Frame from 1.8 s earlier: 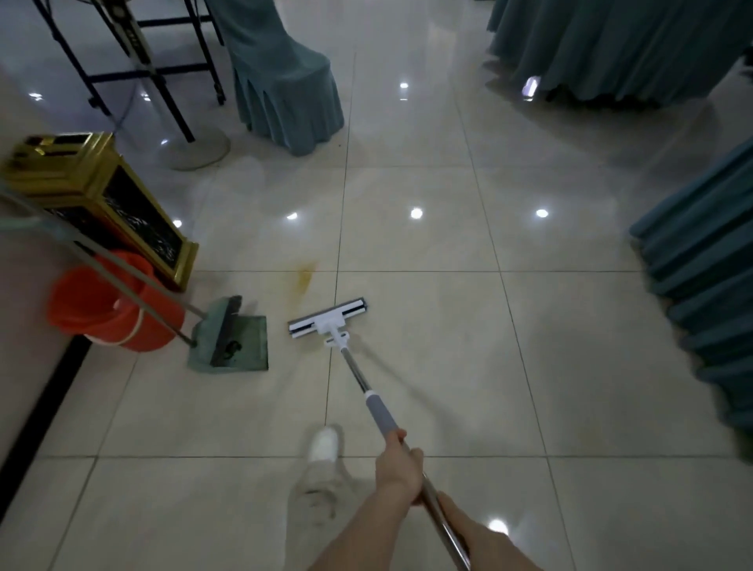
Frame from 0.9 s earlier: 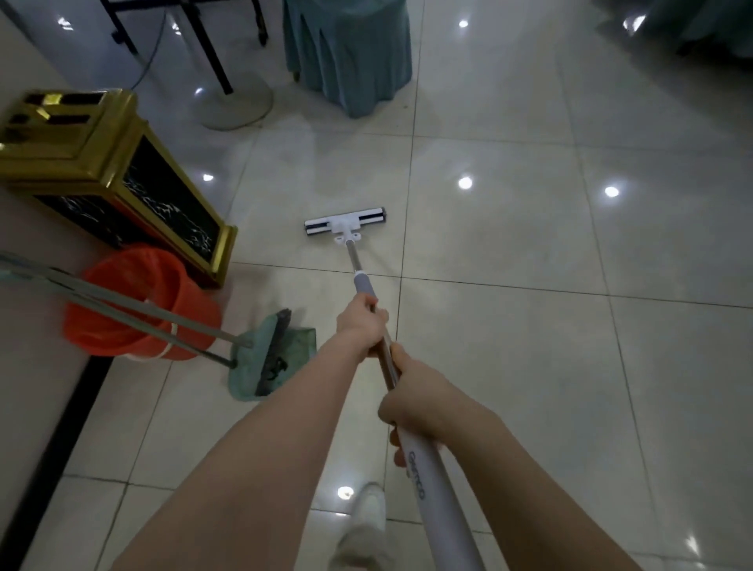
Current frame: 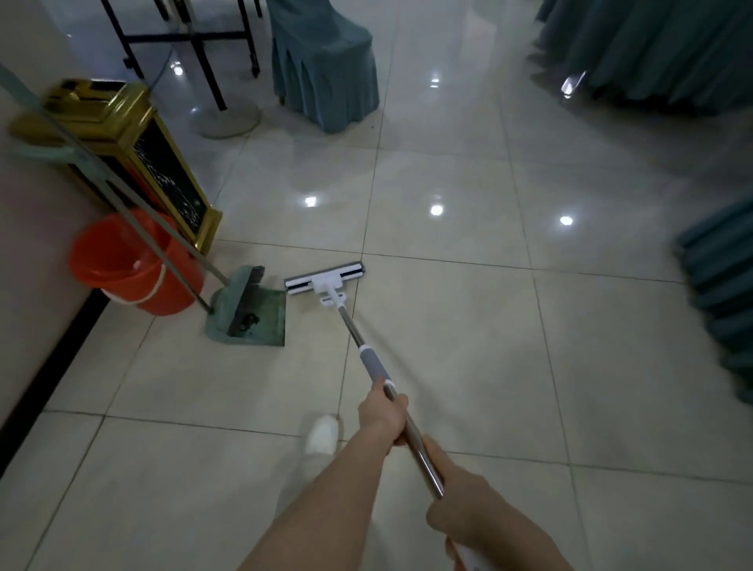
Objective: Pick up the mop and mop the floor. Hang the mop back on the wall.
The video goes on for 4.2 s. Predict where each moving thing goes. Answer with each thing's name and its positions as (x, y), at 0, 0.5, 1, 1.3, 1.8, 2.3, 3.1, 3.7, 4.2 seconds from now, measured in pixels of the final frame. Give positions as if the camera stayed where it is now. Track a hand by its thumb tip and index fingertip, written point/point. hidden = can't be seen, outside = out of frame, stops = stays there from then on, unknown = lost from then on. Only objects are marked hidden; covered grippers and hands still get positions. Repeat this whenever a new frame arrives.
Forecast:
white and grey sponge mop: (374, 366) (447, 459) (367, 258) (331, 175) (358, 202) (425, 378) outside hidden hidden
left hand: (402, 396)/(396, 383) (482, 493)/(465, 468) (389, 286)/(386, 282) (345, 201)/(341, 201) (372, 231)/(365, 233) (450, 419)/(439, 398) outside unknown
right hand: (438, 508)/(422, 425) outside/(520, 565) (417, 333)/(397, 293) (347, 218)/(346, 199) (383, 251)/(384, 227) (493, 515)/(464, 448) unknown

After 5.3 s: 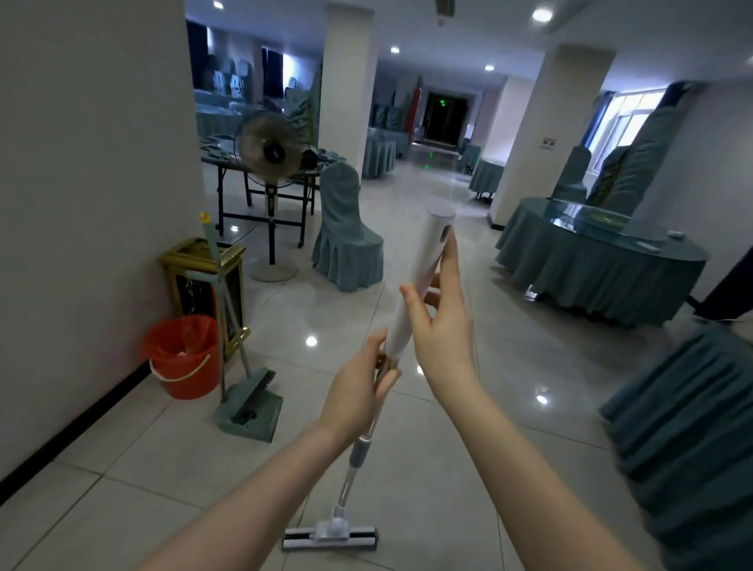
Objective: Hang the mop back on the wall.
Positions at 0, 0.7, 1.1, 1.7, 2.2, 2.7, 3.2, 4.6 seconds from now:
white and grey sponge mop: (361, 449) (347, 367) (275, 360) (20, 412) outside outside outside hidden
left hand: (399, 367)/(395, 332) (361, 267)/(354, 243) (251, 249)/(227, 226) outside outside outside outside (165, 269)/(165, 264)
right hand: (404, 282)/(453, 225) (355, 205)/(374, 175) (219, 184)/(227, 141) outside outside outside outside (198, 240)/(196, 244)

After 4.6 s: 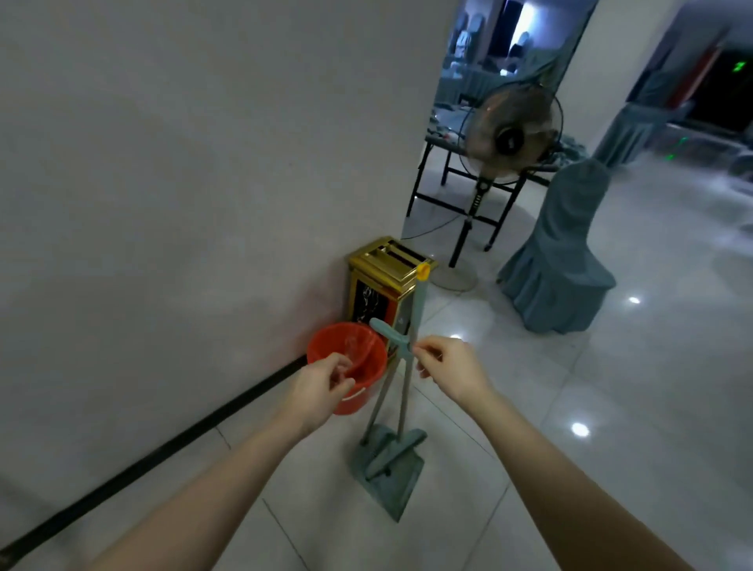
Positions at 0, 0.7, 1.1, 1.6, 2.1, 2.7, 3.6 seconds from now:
green broom and dustpan set: (392, 436) (406, 354) (394, 341) (360, 338) (254, 346) (142, 343) (151, 363)
left hand: (352, 381)/(354, 369) (411, 339)/(409, 327) (414, 330)/(409, 337) (369, 332)/(366, 324) (265, 331)/(257, 324) (159, 326)/(158, 322) (161, 336)/(139, 313)
right hand: (414, 351)/(408, 351) (410, 295)/(421, 281) (404, 290)/(406, 284) (356, 283)/(357, 272) (235, 281)/(245, 274) (110, 281)/(126, 275) (128, 291)/(132, 277)

